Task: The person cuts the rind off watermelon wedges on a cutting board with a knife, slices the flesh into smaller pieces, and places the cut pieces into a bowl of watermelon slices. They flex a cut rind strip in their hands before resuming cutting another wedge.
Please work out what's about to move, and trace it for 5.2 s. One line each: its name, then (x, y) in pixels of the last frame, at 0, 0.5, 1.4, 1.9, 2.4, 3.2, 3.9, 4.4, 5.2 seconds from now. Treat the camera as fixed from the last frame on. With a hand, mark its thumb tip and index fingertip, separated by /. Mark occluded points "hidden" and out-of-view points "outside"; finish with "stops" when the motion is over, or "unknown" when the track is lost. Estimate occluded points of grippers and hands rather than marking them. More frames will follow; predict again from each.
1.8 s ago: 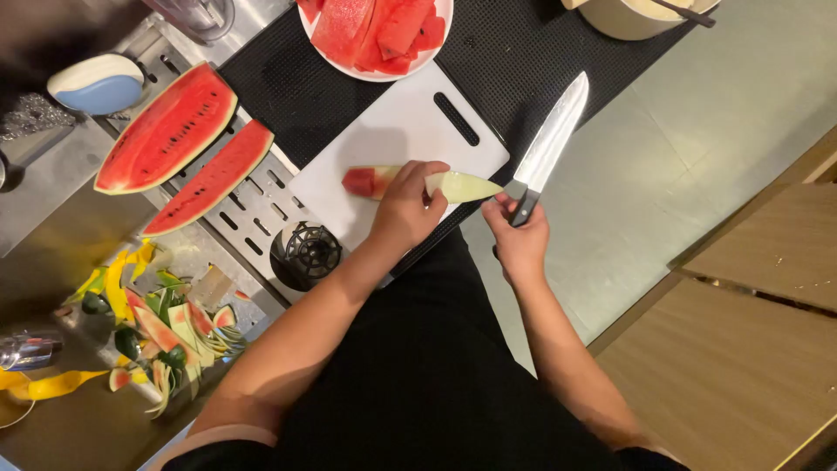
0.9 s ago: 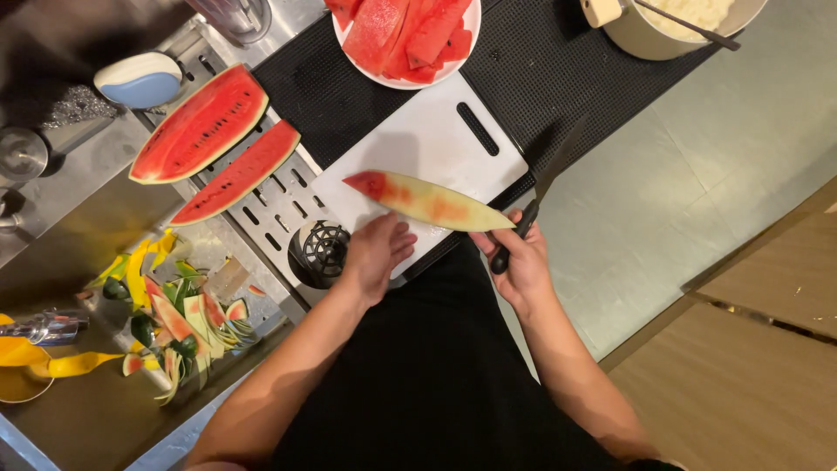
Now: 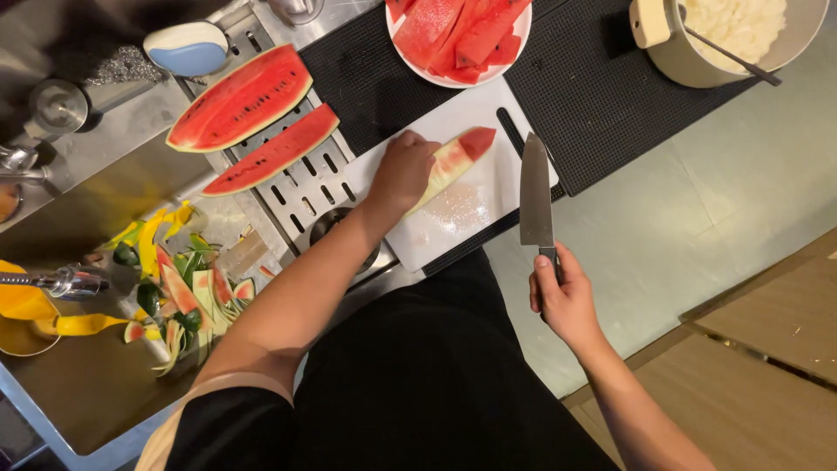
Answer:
black-handled kitchen knife: (538, 212) (526, 205) (496, 225) (493, 225) (494, 229) (459, 208) (453, 204) (455, 212) (478, 178)
red-tipped watermelon rind strip: (441, 170) (427, 169) (425, 165) (426, 165) (430, 167) (429, 160) (429, 160) (427, 158) (437, 138)
left hand: (433, 160)/(437, 146) (374, 211)/(377, 197) (364, 204)/(365, 191) (397, 179)/(379, 167) (408, 166)/(408, 173) (422, 193)/(410, 159) (424, 189)/(415, 152) (422, 187)/(411, 153) (436, 171)/(445, 156)
right hand: (539, 258)/(534, 242) (524, 254)/(522, 240) (510, 272)/(518, 256) (508, 272)/(517, 256) (504, 273)/(517, 257) (477, 242)/(482, 240) (468, 234)/(473, 224) (471, 242)/(476, 230) (508, 215)/(505, 204)

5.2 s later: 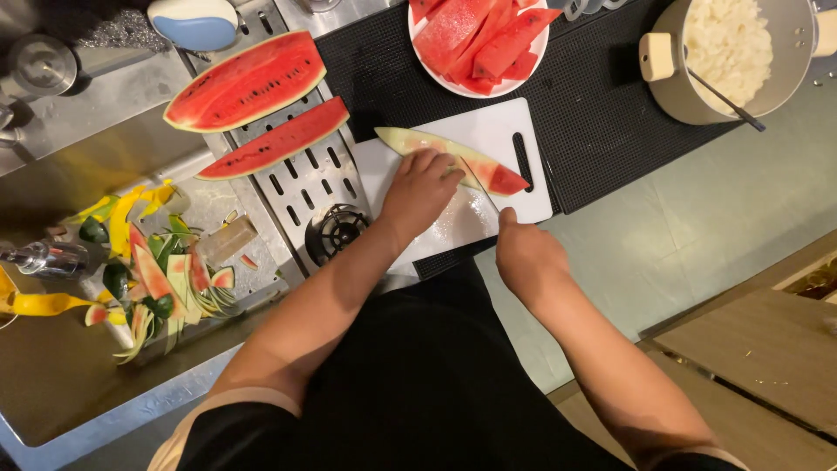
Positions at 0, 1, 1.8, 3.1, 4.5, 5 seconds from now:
black-handled kitchen knife: (490, 200) (496, 209) (574, 273) (571, 177) (546, 206) (529, 207)
red-tipped watermelon rind strip: (452, 156) (452, 147) (442, 163) (476, 170) (466, 200) (479, 196)
left hand: (448, 189)/(458, 174) (450, 180)/(458, 169) (443, 161)/(449, 152) (408, 163)/(397, 158) (474, 208)/(456, 224) (485, 226)/(496, 204)
right hand: (518, 241)/(514, 228) (517, 242)/(516, 237) (571, 302)/(580, 307) (581, 205)/(584, 201) (563, 236)/(570, 234) (557, 238)/(556, 232)

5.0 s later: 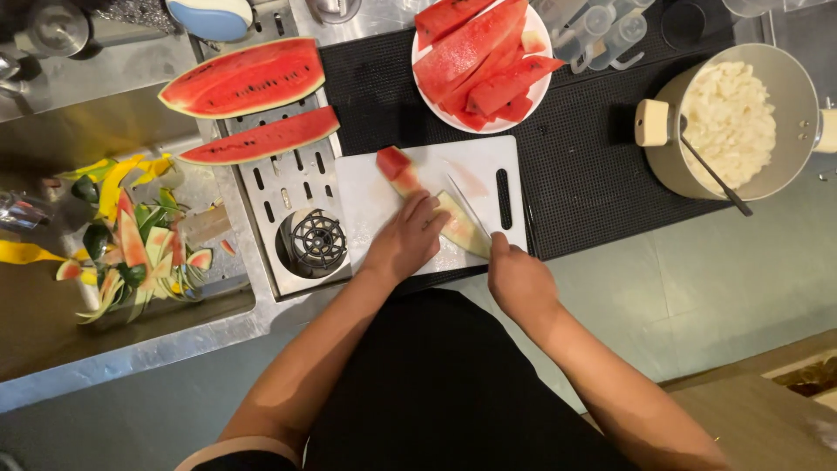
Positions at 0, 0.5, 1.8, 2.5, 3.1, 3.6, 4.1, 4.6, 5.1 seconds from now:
black-handled kitchen knife: (480, 224) (477, 230) (477, 232) (487, 240) (499, 242) (471, 229) (468, 227) (472, 234) (488, 248)
right hand: (500, 257)/(502, 251) (502, 263)/(500, 249) (494, 253)/(495, 254) (522, 285)/(522, 276) (545, 291)/(538, 276) (496, 261)/(497, 253) (493, 260)/(492, 251) (499, 265)/(498, 256) (528, 296)/(527, 288)

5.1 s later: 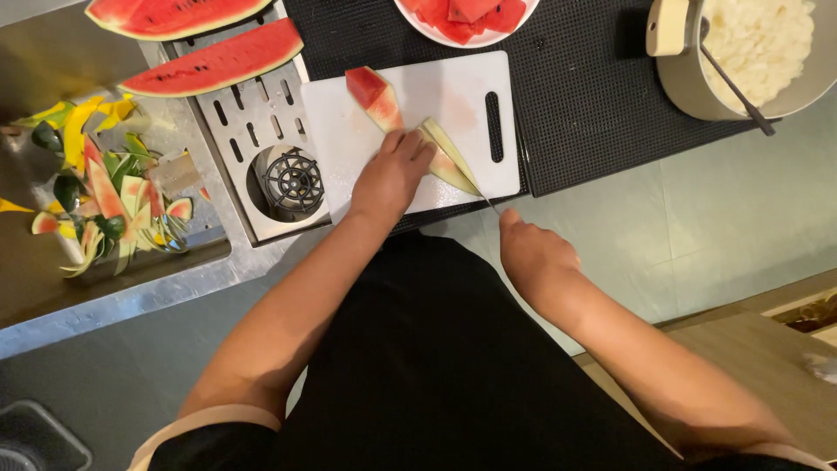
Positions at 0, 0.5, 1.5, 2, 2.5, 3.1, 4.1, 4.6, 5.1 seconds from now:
black-handled kitchen knife: (479, 191) (474, 185) (452, 171) (468, 186) (484, 198) (454, 178) (465, 188) (479, 202) (450, 181)
right hand: (521, 242)/(520, 233) (522, 242)/(518, 227) (476, 203)/(476, 193) (502, 232)/(500, 221) (529, 252)/(527, 242) (482, 213)/(482, 208) (498, 234)/(498, 220) (526, 257)/(523, 244) (479, 219)/(478, 211)

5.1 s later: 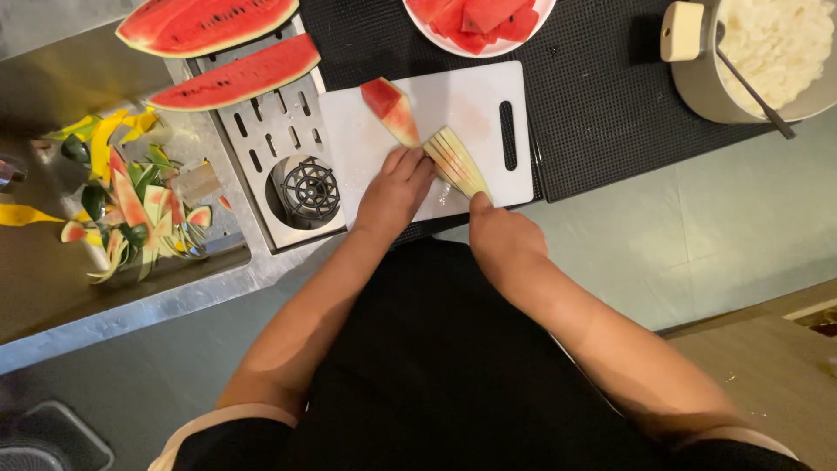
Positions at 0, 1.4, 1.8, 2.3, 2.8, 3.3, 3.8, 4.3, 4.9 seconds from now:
black-handled kitchen knife: (462, 191) (481, 214) (494, 226) (569, 216) (539, 189) (533, 193) (533, 189) (537, 199) (502, 204)
left hand: (430, 181)/(432, 164) (430, 178)/(429, 165) (433, 179)/(431, 168) (490, 194)/(483, 204) (473, 181)/(470, 188) (492, 174)/(491, 185) (452, 144)/(367, 123) (452, 155)/(384, 93) (407, 176)/(420, 113)
right hand: (491, 229)/(490, 220) (519, 265)/(518, 256) (537, 272)/(534, 254) (570, 245)/(584, 254) (542, 218)/(552, 224) (536, 218)/(548, 225) (537, 216)/(548, 223) (539, 228)/(551, 236) (509, 235)/(519, 231)

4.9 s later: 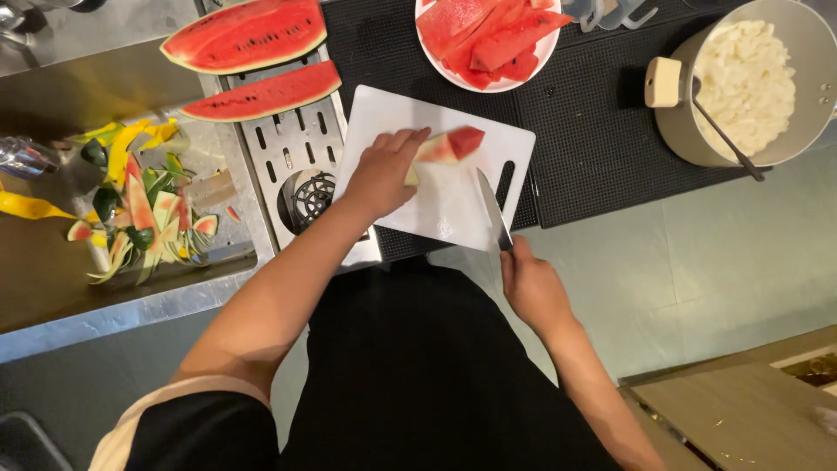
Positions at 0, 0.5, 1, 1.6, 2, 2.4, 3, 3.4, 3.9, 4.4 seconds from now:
black-handled kitchen knife: (498, 222) (435, 207) (426, 212) stops
red-tipped watermelon rind strip: (421, 153) (400, 154) (394, 154) (395, 155) (397, 154) stops
left hand: (410, 191)/(426, 132) (389, 194)/(390, 172) (382, 191)/(391, 175) (389, 193)/(394, 178) (389, 194)/(396, 177) (392, 193)/(398, 176) (389, 192)/(397, 176) (391, 192)/(399, 176) (397, 184)/(400, 178) (400, 182)/(400, 174)
right hand: (503, 253)/(513, 250) (446, 247)/(453, 217) (446, 260)/(447, 220) (440, 261)/(448, 227) (439, 260)/(448, 228) (438, 258)/(450, 229) (436, 253)/(445, 229) (437, 254)/(449, 227) (438, 255)/(448, 227) (447, 261)/(452, 237)

